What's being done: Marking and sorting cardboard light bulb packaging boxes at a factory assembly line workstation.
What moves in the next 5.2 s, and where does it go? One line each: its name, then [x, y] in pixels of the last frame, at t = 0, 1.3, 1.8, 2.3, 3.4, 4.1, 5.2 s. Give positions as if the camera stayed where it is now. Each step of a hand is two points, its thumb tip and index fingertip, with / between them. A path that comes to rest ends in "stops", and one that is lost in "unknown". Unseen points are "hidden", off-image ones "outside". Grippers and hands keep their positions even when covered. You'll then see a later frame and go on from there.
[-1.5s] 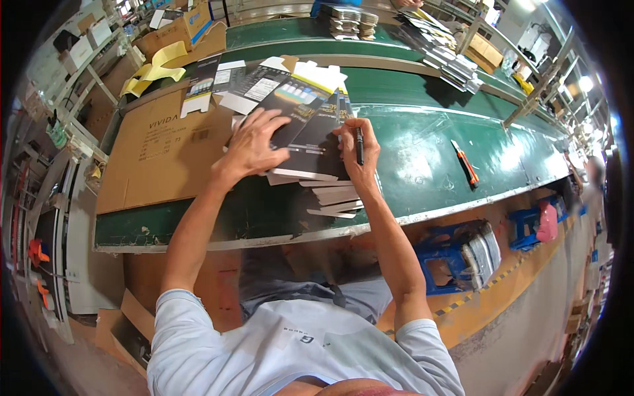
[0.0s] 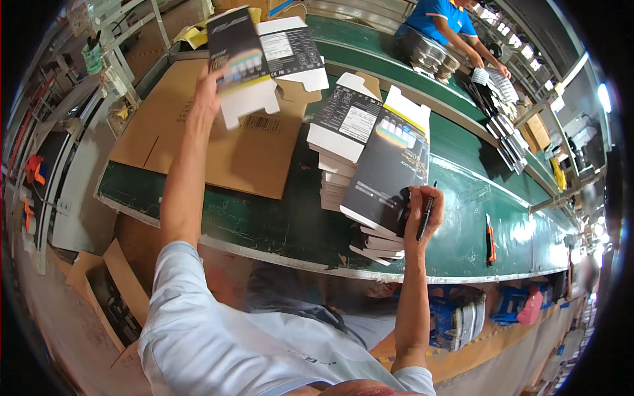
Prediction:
black marker pen: [426, 214] [438, 205] [437, 204] [434, 201] [432, 204] [432, 203] [426, 212]
flat black light bulb box: [260, 61] [288, 70] stops
left hand: [226, 68]/[224, 56] [393, 157]/[397, 138] stops
right hand: [416, 189]/[420, 190] [437, 183]/[422, 177] [414, 194]/[412, 196] [410, 192]/[411, 197] [409, 195]/[409, 201] [408, 195]/[409, 201] [426, 190]/[425, 185]

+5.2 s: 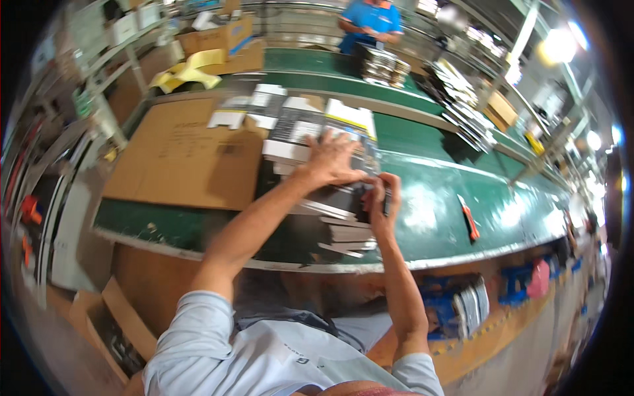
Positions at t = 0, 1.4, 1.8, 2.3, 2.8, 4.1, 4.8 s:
black marker pen: [386, 201] hidden [369, 208] [371, 205] [376, 209] [388, 179] [383, 182]
flat black light bulb box: [325, 151] [276, 145] [248, 143] [193, 128] [230, 95] [245, 103] [245, 103]
left hand: [363, 179]/[358, 147] [271, 175]/[277, 165] [239, 164]/[249, 171] [183, 144]/[182, 136] [203, 104]/[201, 99] [342, 164]/[351, 158] [343, 164]/[352, 159]

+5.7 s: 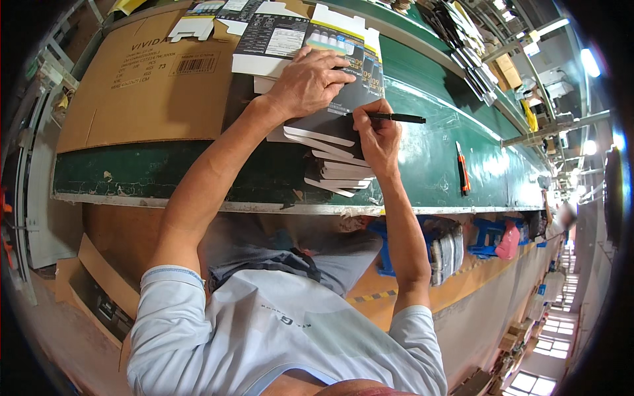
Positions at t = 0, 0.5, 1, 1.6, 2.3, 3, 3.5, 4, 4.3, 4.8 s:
black marker pen: [388, 117] [388, 116] [406, 122] [392, 113] [395, 123] [389, 131] [392, 135] [402, 151] [399, 124] [400, 119]
flat black light bulb box: [309, 72] [309, 72] [319, 67] [311, 72] [239, 62] [141, 90] [188, 23] [224, 5] stops
left hand: [339, 84]/[351, 79] [339, 84]/[351, 79] [351, 98]/[352, 74] [324, 113]/[333, 78] [228, 95]/[241, 100] [137, 113]/[133, 101] [172, 38]/[172, 29] [232, 0]/outside [338, 84]/[351, 69] [342, 81]/[347, 72]
right hand: [358, 112]/[359, 117] [360, 111]/[362, 115] [394, 99]/[384, 94] [380, 96]/[374, 95] [384, 103]/[378, 99] [379, 103]/[376, 100] [381, 109]/[382, 108] [392, 110]/[378, 109] [393, 101]/[381, 97] [373, 110]/[371, 109]

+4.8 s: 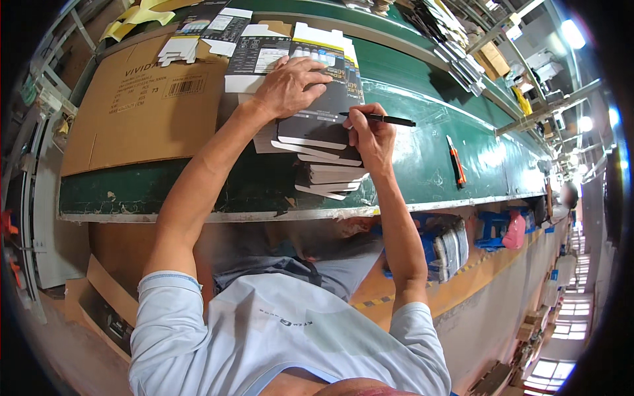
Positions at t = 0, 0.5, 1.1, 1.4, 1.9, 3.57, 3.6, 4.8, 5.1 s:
black marker pen: [379, 118] [374, 126] [378, 119] [375, 119] [375, 119] [391, 126] [390, 127] [354, 115] [356, 117]
flat black light bulb box: [300, 86] [298, 83] [298, 83] [298, 83] [298, 83] [299, 82] [301, 81] [247, 71] [214, 71]
right hand: [352, 112]/[350, 112] [351, 116]/[351, 110] [350, 114]/[351, 119] [349, 115]/[351, 118] [348, 116]/[351, 119] [372, 107]/[366, 104] [373, 106]/[366, 104] [343, 99]/[346, 92] [345, 101]/[345, 92]

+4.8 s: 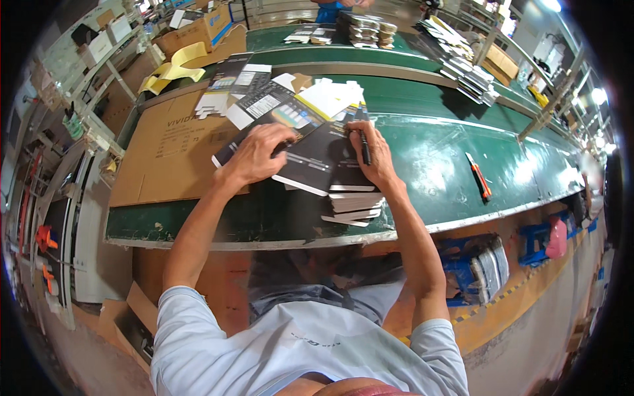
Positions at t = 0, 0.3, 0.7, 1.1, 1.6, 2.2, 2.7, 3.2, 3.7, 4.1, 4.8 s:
black marker pen: [365, 148] [366, 149] [368, 151] [370, 154] [369, 155] [369, 153] [383, 149] [371, 138] [371, 142] stops
flat black light bulb box: [269, 121] [243, 122] [232, 126] [196, 131] [204, 121] [223, 88] stops
flat black light bulb box: [315, 148] [315, 148] [315, 148] [315, 148] [315, 148] [315, 148] [312, 130] stops
left hand: [280, 151]/[288, 136] [241, 167]/[246, 176] [235, 135]/[239, 136] [181, 149]/[184, 147] [178, 137]/[183, 130] [284, 105]/[284, 91] [322, 128]/[330, 120] [326, 128]/[330, 117] stops
right hand: [353, 135]/[355, 128] [354, 136]/[354, 128] [355, 137]/[355, 131] [356, 140]/[358, 132] [356, 146]/[359, 135] [354, 142]/[359, 131] [363, 136]/[361, 131] [348, 146]/[350, 149] [348, 147]/[351, 150] stops

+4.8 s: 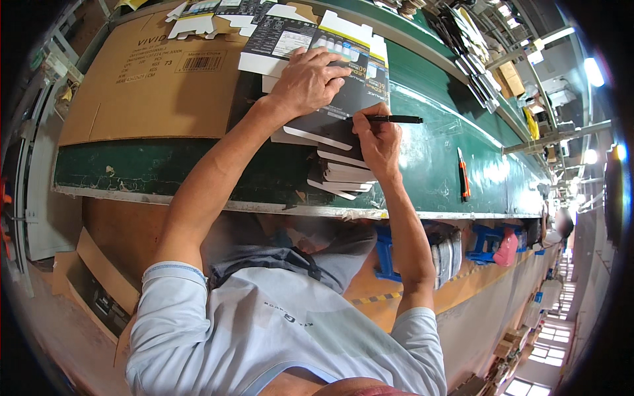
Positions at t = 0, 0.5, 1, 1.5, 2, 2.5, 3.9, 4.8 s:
black marker pen: [386, 119] [385, 118] [410, 128] [403, 132] [400, 126] [402, 135] [423, 138] [389, 126]
flat black light bulb box: [314, 77] [314, 77] [317, 73] [276, 62] [230, 72] [170, 69] [236, 1] [236, 1]
stack of flat black light bulb boxes: [325, 127] [325, 127] [325, 127] [325, 127] [325, 127] [325, 127] [325, 127] [317, 90]
left hand: [340, 82]/[346, 72] [339, 82]/[345, 72] [358, 99]/[347, 67] [272, 114]/[290, 97] [220, 101]/[233, 103] [150, 94]/[146, 81] [350, 102]/[360, 93] [324, 76]/[332, 59]
right hand: [357, 116]/[360, 119] [358, 116]/[360, 121] [401, 106]/[391, 101] [392, 109]/[383, 105] [388, 105]/[379, 101] [387, 108]/[379, 104] [408, 118]/[410, 110] [385, 108]/[375, 100]

